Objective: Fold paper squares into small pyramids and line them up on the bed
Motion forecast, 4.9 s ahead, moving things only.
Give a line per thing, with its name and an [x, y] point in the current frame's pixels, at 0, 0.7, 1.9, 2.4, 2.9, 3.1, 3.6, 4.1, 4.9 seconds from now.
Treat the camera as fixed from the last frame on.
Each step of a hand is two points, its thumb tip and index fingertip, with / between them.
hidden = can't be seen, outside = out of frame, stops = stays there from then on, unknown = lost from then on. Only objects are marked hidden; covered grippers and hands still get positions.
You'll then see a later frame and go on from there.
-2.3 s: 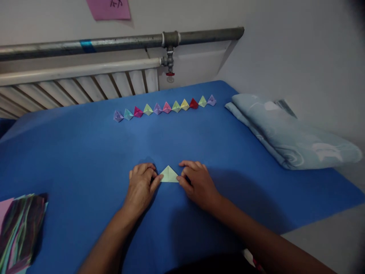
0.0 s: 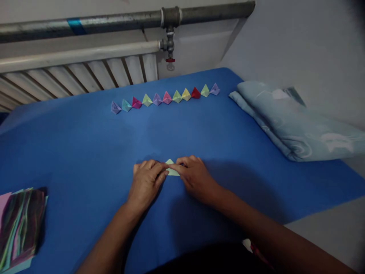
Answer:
light green folded paper: [171, 168] [171, 169] [170, 169] [172, 169] [172, 168] [172, 169] [172, 165] [164, 145] [165, 150]
left hand: [167, 171]/[170, 167] [166, 171]/[172, 165] [167, 178]/[174, 169] [168, 173]/[171, 169] [168, 173]/[172, 170] [169, 173]/[172, 170] [168, 167]/[171, 165] [159, 149]/[162, 150] [159, 152]/[161, 149]
right hand: [180, 171]/[167, 165] [185, 182]/[178, 169] [169, 194]/[169, 172] [195, 191]/[191, 176] [196, 190]/[192, 176] [197, 190]/[193, 176] [198, 191]/[193, 178] [166, 152]/[169, 152] [171, 146]/[166, 146]

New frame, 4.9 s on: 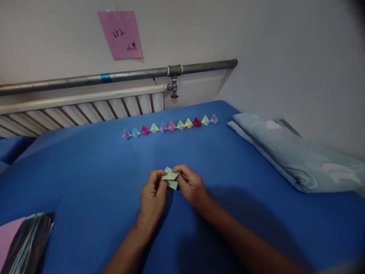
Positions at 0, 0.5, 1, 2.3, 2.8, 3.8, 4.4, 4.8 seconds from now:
light green folded paper: [171, 177] [167, 178] [172, 180] [169, 200] stops
left hand: [165, 179]/[167, 176] [167, 177]/[163, 175] [176, 183]/[173, 184] [165, 192]/[165, 192] [164, 200]/[173, 202] [164, 200]/[164, 203] [163, 195]/[161, 201] [162, 196]/[156, 197]
right hand: [176, 173]/[171, 173] [175, 177]/[172, 177] [173, 173]/[172, 178] [167, 192]/[164, 188] [179, 193]/[170, 198] [178, 195]/[175, 199] [178, 191]/[178, 196] [180, 191]/[181, 194]

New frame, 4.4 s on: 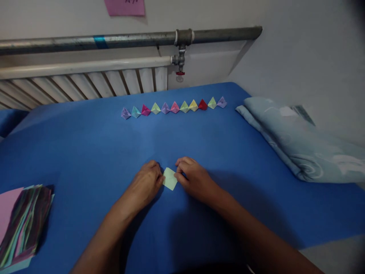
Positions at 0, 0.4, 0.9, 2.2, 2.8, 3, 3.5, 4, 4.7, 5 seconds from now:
light green folded paper: [170, 179] [169, 179] [171, 180] [169, 163] [171, 167] [171, 169] [169, 167] [171, 174] stops
left hand: [162, 176]/[160, 181] [162, 176]/[156, 177] [169, 175]/[175, 170] [168, 161]/[160, 161] [169, 165]/[167, 162] [168, 167]/[166, 166] [167, 170]/[167, 169] [164, 174]/[170, 175] [165, 174]/[165, 176] [165, 171]/[163, 175]
right hand: [178, 173]/[178, 177] [180, 172]/[181, 176] [181, 172]/[180, 175] [171, 167]/[174, 173] [174, 170]/[178, 176] [174, 171]/[177, 175] [177, 168]/[175, 172] [179, 172]/[174, 174] stops

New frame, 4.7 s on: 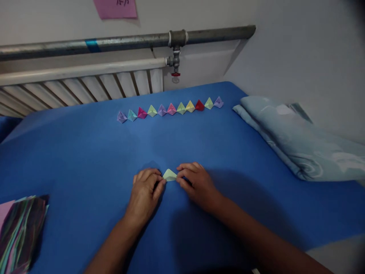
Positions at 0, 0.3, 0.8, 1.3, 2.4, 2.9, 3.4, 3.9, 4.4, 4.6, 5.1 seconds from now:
light green folded paper: [169, 176] [169, 175] [169, 176] [169, 177] [172, 174] [162, 167] [164, 167] [160, 163] [165, 169] [168, 170] [168, 171]
left hand: [163, 179]/[164, 181] [163, 176]/[162, 180] [163, 176]/[162, 175] [156, 193]/[168, 182] [169, 176]/[171, 174] [162, 169]/[164, 165] [161, 166]/[161, 164] [159, 165]/[156, 163] [171, 172]/[166, 169] [171, 173]/[170, 184] [168, 173]/[166, 183]
right hand: [178, 177]/[176, 179] [177, 175]/[178, 179] [178, 175]/[177, 177] [180, 175]/[180, 176] [178, 167]/[178, 169] [164, 170]/[170, 171] [169, 165]/[165, 165] [170, 168]/[163, 170] [166, 165]/[166, 168] [169, 164]/[168, 170] [170, 165]/[169, 164]

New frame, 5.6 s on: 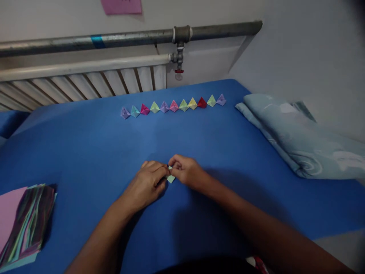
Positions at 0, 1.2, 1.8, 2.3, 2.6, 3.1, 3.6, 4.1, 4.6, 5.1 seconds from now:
light green folded paper: [171, 176] [171, 176] [171, 176] [171, 176] [172, 177] [171, 176] [173, 177] [172, 179] [170, 158] [172, 162]
left hand: [163, 179]/[171, 178] [168, 178]/[172, 178] [166, 172]/[166, 176] [165, 171]/[163, 177] [166, 171]/[169, 171] [160, 189]/[168, 175] [169, 171]/[173, 173] [167, 176]/[170, 173] [174, 161]/[166, 159] [171, 165]/[169, 159]
right hand: [170, 172]/[169, 170] [176, 177]/[176, 181] [175, 172]/[177, 175] [176, 171]/[178, 174] [176, 170]/[179, 174] [175, 172]/[180, 173] [177, 172]/[181, 172] [179, 170]/[180, 168] [178, 160]/[179, 155] [175, 162]/[176, 167]

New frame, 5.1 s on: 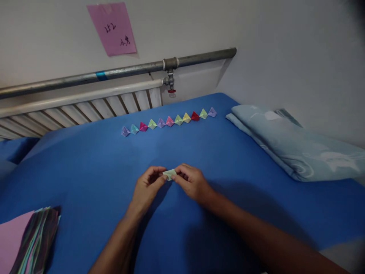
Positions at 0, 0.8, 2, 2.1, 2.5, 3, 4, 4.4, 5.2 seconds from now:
light green folded paper: [169, 175] [170, 181] stops
left hand: [169, 177]/[167, 172] [166, 182]/[169, 185] [166, 182]/[167, 186] [165, 181]/[166, 186] [165, 181]/[165, 185] [167, 186]/[170, 183] [170, 188]/[170, 190] [167, 181]/[169, 183] [170, 183]/[170, 180]
right hand: [172, 174]/[173, 179] [174, 181]/[173, 185] [175, 180]/[176, 184] [175, 180]/[176, 184] [176, 181]/[175, 183] [172, 182]/[171, 183] [176, 181]/[172, 182] stops

